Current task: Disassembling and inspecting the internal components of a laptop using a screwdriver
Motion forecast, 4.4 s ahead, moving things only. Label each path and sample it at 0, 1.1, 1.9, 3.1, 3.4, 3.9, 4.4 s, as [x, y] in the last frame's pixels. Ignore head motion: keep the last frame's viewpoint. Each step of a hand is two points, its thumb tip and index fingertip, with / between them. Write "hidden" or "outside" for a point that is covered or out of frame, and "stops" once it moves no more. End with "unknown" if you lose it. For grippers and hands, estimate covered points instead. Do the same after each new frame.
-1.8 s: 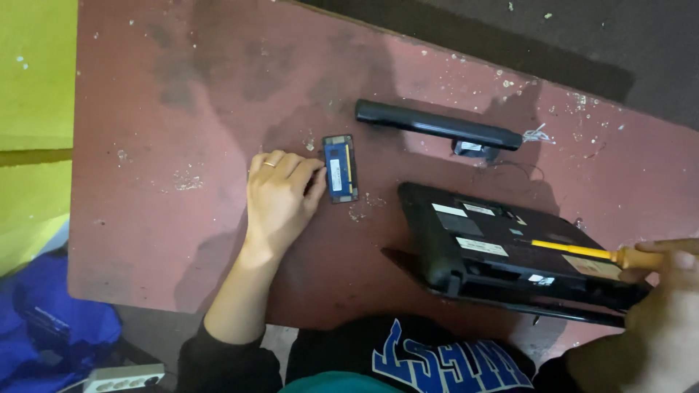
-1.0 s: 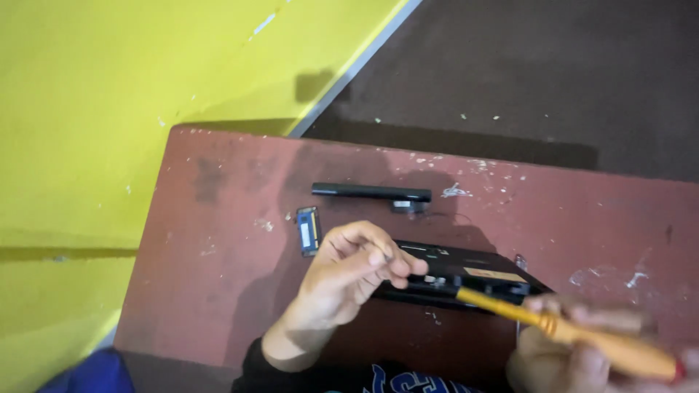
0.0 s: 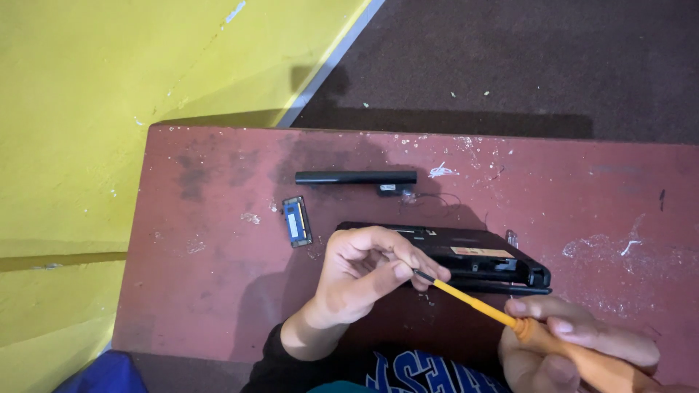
yellow screwdriver with red cap: [537, 334] [542, 322] [478, 314] [454, 303] [470, 316] [459, 305] [453, 297]
tiny screw: [415, 271] [426, 264] [417, 258] [409, 255] hidden hidden hidden
left hand: [409, 268]/[415, 264] [410, 288]/[409, 220] [404, 296]/[406, 252] [403, 293]/[401, 254] [426, 317]/[439, 240] [431, 283]/[473, 286] [422, 288]/[447, 282]
right hand: [566, 364]/[577, 333] [552, 319]/[587, 319] [473, 320]/[482, 305] [460, 339]/[449, 288] [458, 342]/[491, 344] [475, 365]/[472, 308] [445, 362]/[505, 275]

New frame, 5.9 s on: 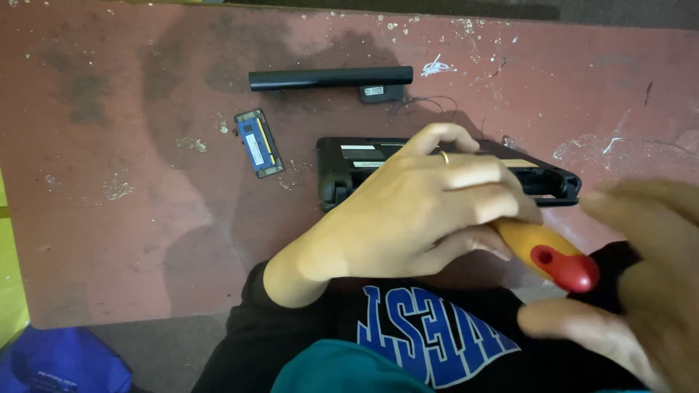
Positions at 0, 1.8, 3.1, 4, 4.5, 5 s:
yellow screwdriver with red cap: [524, 236] [561, 172] [528, 142] [674, 265] [616, 253] outside
tiny screw: hidden hidden hidden [549, 247] [545, 230] [542, 177]
left hand: [508, 228]/[533, 215] [218, 152]/[219, 146] [291, 128]/[290, 137] [525, 235]/[489, 249] [529, 223]/[492, 232] [551, 210]/[543, 163]
right hand: [533, 320]/[599, 191] [609, 166]/[619, 147] [585, 127]/[558, 112] [698, 285]/outside [657, 262]/[642, 244] outside

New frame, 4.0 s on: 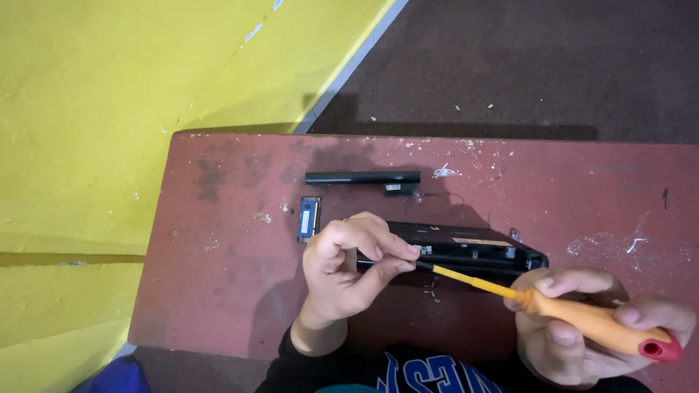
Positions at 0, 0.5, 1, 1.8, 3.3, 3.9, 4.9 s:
yellow screwdriver with red cap: [546, 305] [546, 313] [621, 315] [562, 333] [535, 302] [533, 305] [514, 278]
black laptop: [448, 248] [448, 248] [448, 248] [430, 249] [430, 240] [429, 243] [430, 246]
tiny screw: [416, 263] [416, 259] [489, 256] [476, 269] [475, 250] [476, 251] hidden
left hand: [409, 258]/[373, 256] [413, 252]/[381, 250] [461, 260]/[446, 226] [456, 273]/[458, 234] [457, 270]/[460, 230] [458, 278]/[460, 232] [505, 304]/[530, 227]
right hand: [565, 321]/[632, 327] [571, 319]/[572, 308] [641, 327]/[658, 326] [574, 352]/[564, 314] [549, 328]/[524, 280] [521, 337]/[582, 306] [519, 298]/[554, 293]

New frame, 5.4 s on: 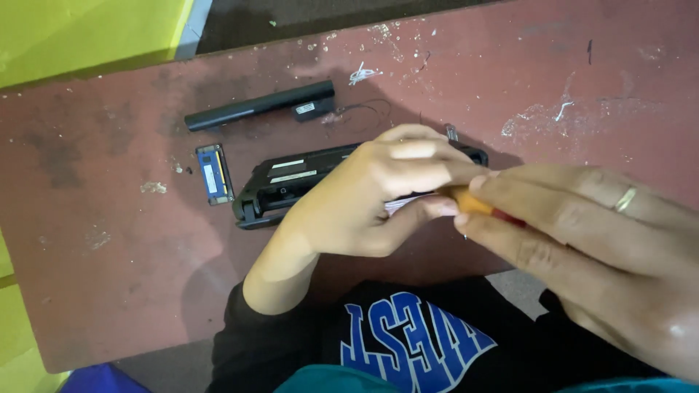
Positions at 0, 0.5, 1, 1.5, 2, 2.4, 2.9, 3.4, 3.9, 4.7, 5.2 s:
yellow screwdriver with red cap: [467, 200] [463, 198] [465, 199] [462, 196] [467, 235] [474, 226] [635, 159] [482, 149] stops
black laptop: [355, 181] [355, 181] [355, 181] [355, 181] [363, 172] [365, 168] [369, 172] [376, 160] [371, 163] [369, 168] [371, 176]
left hand: [437, 192]/[485, 176] [460, 210]/[466, 185] [468, 216]/[462, 182] [377, 231]/[354, 136] [374, 220]/[358, 160] [370, 220]/[360, 155] [374, 219]/[361, 156] [362, 257]/[289, 196] [316, 223]/[272, 171] [292, 204]/[274, 180] [307, 218]/[273, 183]
right hand: [497, 169]/[528, 131] [470, 284]/[479, 175] [427, 266]/[525, 207] [474, 236]/[457, 216] [475, 264]/[452, 247] [482, 269]/[452, 207] [660, 138]/[652, 155] [493, 129]/[494, 108] [504, 169]/[460, 130] [506, 179]/[466, 139] [499, 179]/[494, 143]

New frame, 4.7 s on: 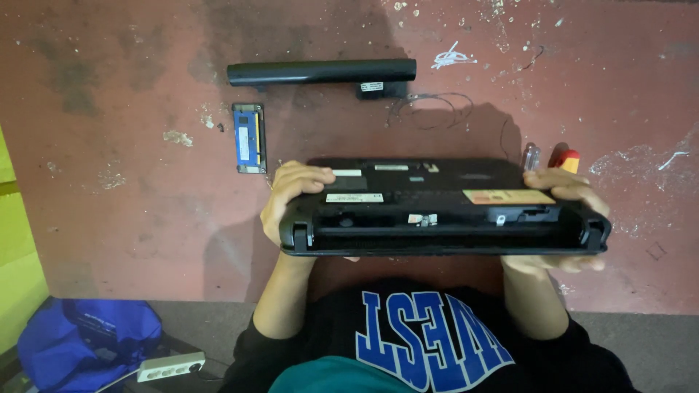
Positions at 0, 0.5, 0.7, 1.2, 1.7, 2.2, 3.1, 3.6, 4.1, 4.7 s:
black laptop: [437, 207] [436, 216] [431, 215] [398, 239] [454, 267] [460, 312] [397, 180] [401, 173] [399, 166] [400, 162]
left hand: [339, 236]/[319, 190] [350, 251]/[317, 192] [349, 252]/[316, 192] [283, 192]/[294, 161] [392, 186]/[395, 183] outside/[467, 339] [324, 174]/[282, 112] [323, 148]/[333, 127] [298, 146]/[306, 136] [206, 137]/[200, 124]
right hand: [600, 268]/[560, 196] [595, 269]/[596, 212] [592, 271]/[563, 202] [508, 373]/[537, 306] [457, 178]/[438, 164] [468, 194]/[436, 196] [501, 157]/[528, 129] [491, 148]/[504, 122] [483, 143]/[497, 112] [475, 140]/[485, 107]

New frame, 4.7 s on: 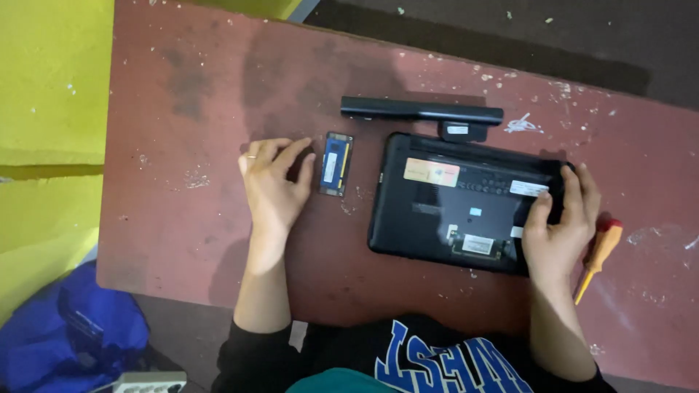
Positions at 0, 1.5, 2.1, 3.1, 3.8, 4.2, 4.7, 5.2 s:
blue RAM module: [335, 164] [486, 240] [480, 251] [477, 250] [469, 251] [469, 250] [468, 250] [473, 247]
left hand: [309, 153]/[308, 141] [500, 241]/[502, 234] [490, 240]/[487, 243] [478, 245]/[479, 241] [464, 268]/[471, 251] [470, 267]/[473, 249] [466, 268]/[470, 250] [457, 273]/[469, 256]
right hand: [551, 194]/[565, 168] [524, 245]/[520, 238] [516, 250]/[513, 248] [505, 259]/[508, 246] [478, 279]/[497, 253] [478, 279]/[494, 255] [478, 283]/[492, 255] [486, 277]/[497, 253]

